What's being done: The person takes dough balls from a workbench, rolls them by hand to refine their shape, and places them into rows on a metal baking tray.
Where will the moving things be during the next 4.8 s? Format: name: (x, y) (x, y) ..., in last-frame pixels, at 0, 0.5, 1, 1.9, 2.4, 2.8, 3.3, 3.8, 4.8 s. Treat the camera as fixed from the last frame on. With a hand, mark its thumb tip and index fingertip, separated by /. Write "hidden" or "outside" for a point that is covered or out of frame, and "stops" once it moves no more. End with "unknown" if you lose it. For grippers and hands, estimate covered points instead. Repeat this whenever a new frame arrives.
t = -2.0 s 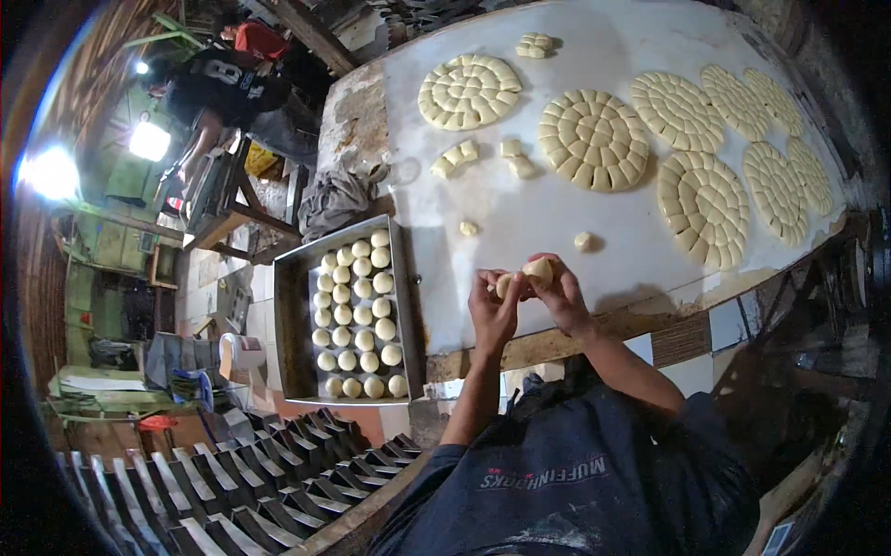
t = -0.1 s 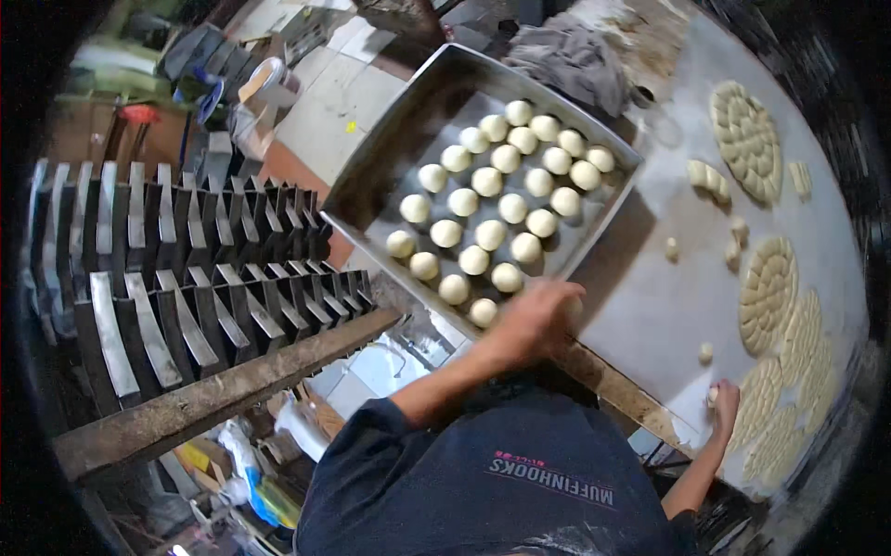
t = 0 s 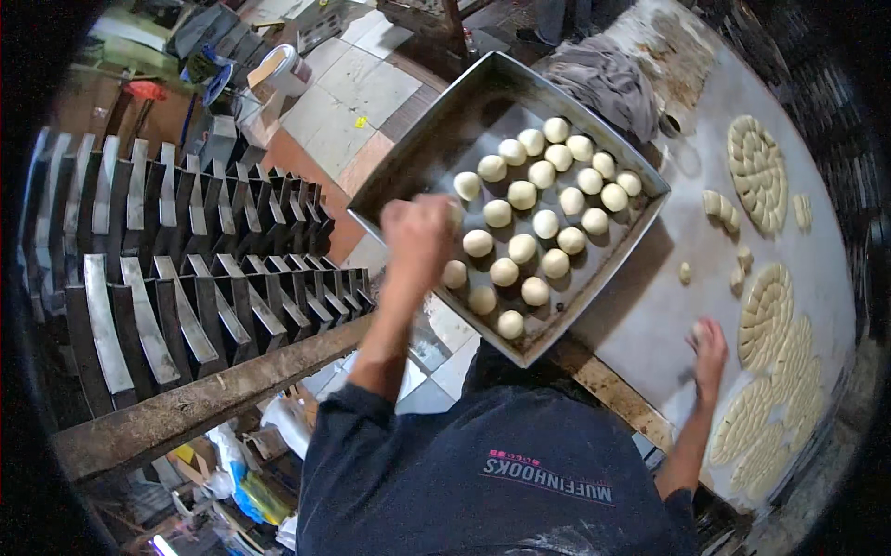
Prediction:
pale dough ball: (451, 215) (382, 217) stops
pale dough ball: (697, 331) (402, 231) stops
pale dough ball: hidden hidden (695, 180) (594, 360) (643, 346) (633, 302) (639, 302) (636, 295) (401, 188)
pale dough ball: hidden hidden (697, 187) (667, 331) (659, 351) (687, 402) (696, 369) (712, 369) (423, 200)
left hand: (452, 239)/(458, 210) (387, 226)/(371, 185) (697, 198)/(702, 166) (603, 372)/(597, 357) (646, 341)/(645, 333) (634, 316)/(638, 299) (640, 307)/(642, 304) (642, 302)/(647, 298) (383, 236)/(366, 200)
right hand: (698, 332)/(692, 328) (482, 259)/(479, 238) (702, 394)/(703, 397) (673, 340)/(683, 331) (671, 358)/(675, 350) (687, 400)/(697, 398) (701, 374)/(707, 373) (715, 364)/(718, 364) (508, 233)/(511, 209)

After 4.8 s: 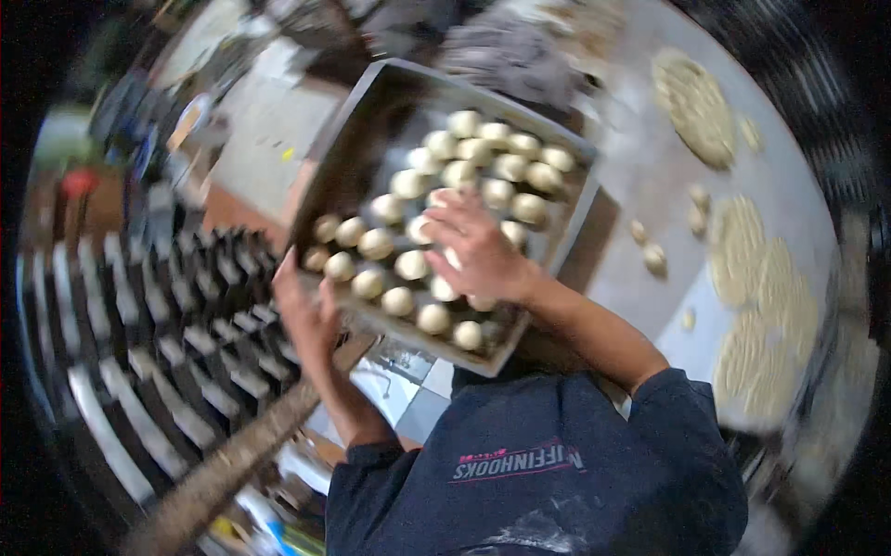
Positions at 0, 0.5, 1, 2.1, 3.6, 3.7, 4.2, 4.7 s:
pale dough ball: (697, 220) (697, 220) (651, 291) (610, 335) (343, 188) (351, 188) stops
pale dough ball: (654, 257) (652, 336) (685, 357) (663, 360) (368, 191) (376, 182) (373, 193) (373, 193)
pale dough ball: (699, 197) (699, 197) (699, 197) (699, 197) (699, 197) (699, 197) (701, 216) (701, 363)
left hand: (324, 279)/(298, 248) (671, 227)/(659, 203) (650, 281)/(648, 260) (611, 329)/(616, 324) (344, 213)/(320, 174) (337, 232)/(306, 197) (570, 185)/(570, 157) (666, 112)/(654, 111)
right hand: (446, 246)/(443, 221) (642, 330)/(646, 318) (678, 346)/(685, 343) (652, 360)/(659, 347) (376, 204)/(371, 183) (385, 208)/(379, 186) (685, 216)/(688, 203) (690, 351)/(697, 349)

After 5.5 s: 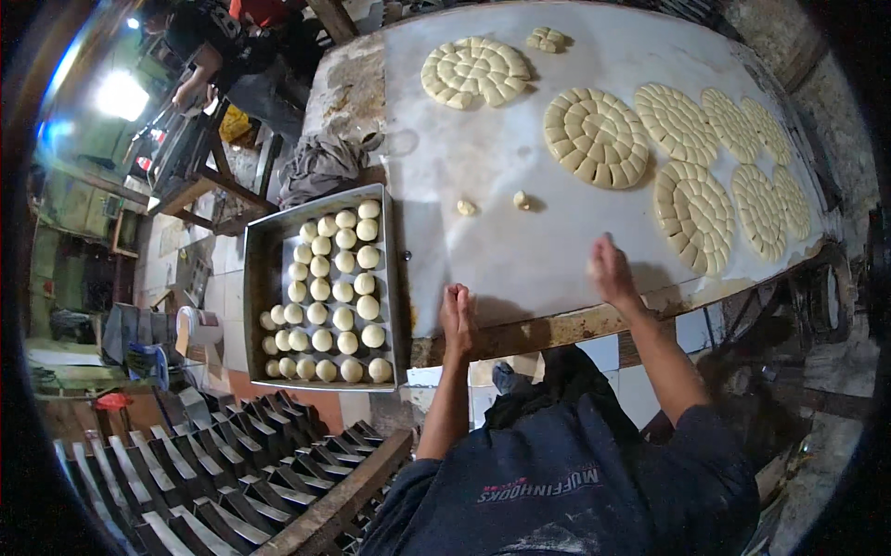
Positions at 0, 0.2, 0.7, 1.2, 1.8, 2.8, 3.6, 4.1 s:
pale dough ball: (458, 300) (457, 302) (471, 303) (441, 282) (297, 277) (265, 297) stops
pale dough ball: (600, 259) (617, 293) (605, 258) (583, 224) (519, 218) (278, 289) stops
pale dough ball: hidden hidden hidden hidden hidden (463, 106) (506, 262) (450, 312)
pale dough ball: hidden hidden hidden hidden hidden hidden (530, 261) (614, 290)
left hand: (468, 292)/(467, 292) (480, 297)/(473, 287) (486, 304)/(485, 296) (461, 280)/(459, 270) (324, 293)/(310, 273) (490, 120)/(473, 116) (505, 254)/(508, 246) (470, 308)/(466, 299)
right hand: (580, 262)/(586, 259) (605, 295)/(606, 286) (584, 273)/(583, 265) (574, 229)/(574, 222) (518, 218)/(518, 222) (591, 253)/(594, 254) (544, 260)/(543, 248) (612, 273)/(614, 267)

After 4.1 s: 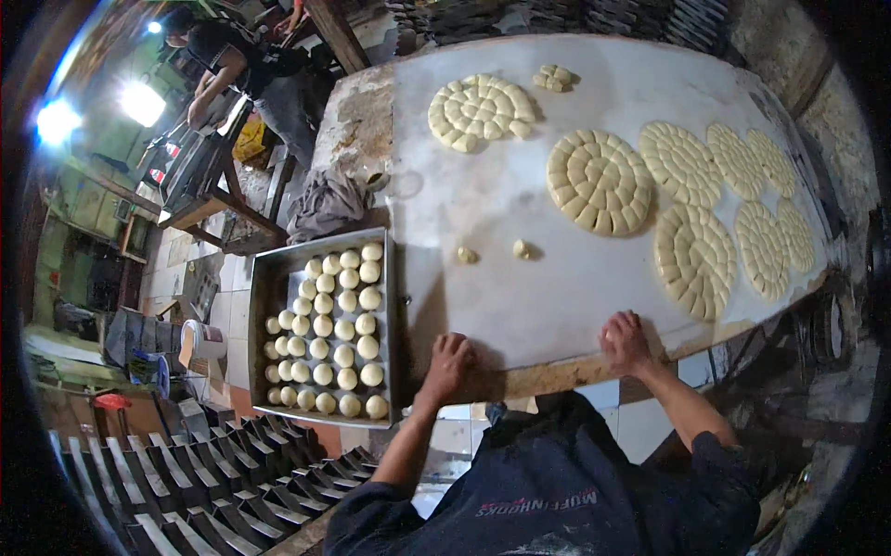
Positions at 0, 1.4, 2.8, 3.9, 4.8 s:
pale dough ball: (452, 353) (480, 356) hidden (277, 305) (277, 305)
pale dough ball: (613, 338) (584, 301) hidden (291, 297) (291, 297)
pale dough ball: hidden hidden (450, 142) (459, 351) (494, 336)
pale dough ball: hidden hidden hidden (618, 330) (573, 317)
left hand: (472, 349)/(469, 341) (491, 362)/(498, 337) (460, 136)/(441, 146) (481, 346)/(476, 339) (505, 330)/(504, 324)
right hand: (612, 320)/(615, 314) (581, 299)/(580, 300) (603, 310)/(606, 309) (618, 314)/(624, 307) (562, 318)/(562, 311)

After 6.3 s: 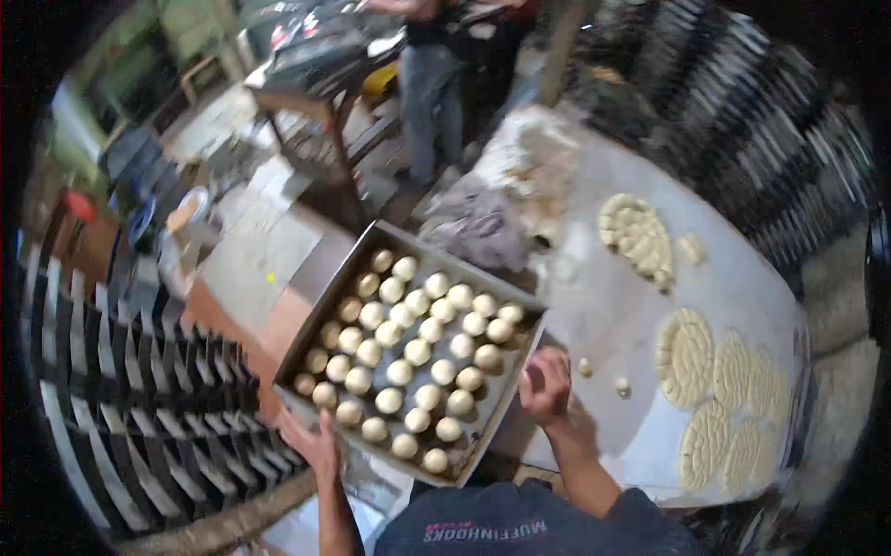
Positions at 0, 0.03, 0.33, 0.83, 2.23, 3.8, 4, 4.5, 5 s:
empty metal baking tray: hidden hidden hidden hidden (44, 327) (434, 339) stops
left hand: (324, 412)/(281, 404) (338, 416)/(298, 406) (368, 411)/(350, 401) (368, 499)/(357, 494) (317, 546)/(316, 546) unknown
right hand: (528, 371)/(532, 361) (544, 378)/(548, 369) (576, 394)/(582, 389) (364, 463)/(361, 456) unknown

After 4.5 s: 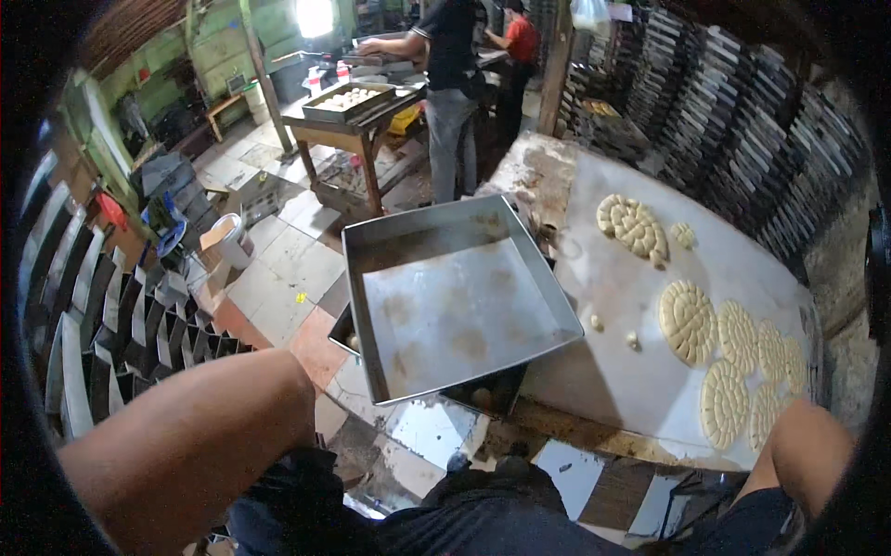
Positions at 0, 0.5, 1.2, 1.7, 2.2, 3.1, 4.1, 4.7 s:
pale dough ball: hidden hidden (639, 247) (609, 276) (600, 386) (564, 394) (559, 357) (553, 338)
pale dough ball: hidden hidden hidden hidden (615, 397) (659, 409) (656, 370) (631, 370)
left hand: (213, 519)/(184, 409) (638, 328)/(641, 235) (651, 256)/(636, 250) (612, 267)/(611, 271) (610, 392)/(609, 383) (584, 397)/(584, 394) (572, 359)/(572, 352) (556, 352)/(552, 324)
right hand: (627, 261)/(633, 245) (772, 391)/(769, 384) (663, 424)/(664, 421) (670, 413)/(672, 414) (611, 394)/(613, 387) (650, 410)/(654, 403) (651, 362)/(655, 359) (631, 365)/(626, 364)

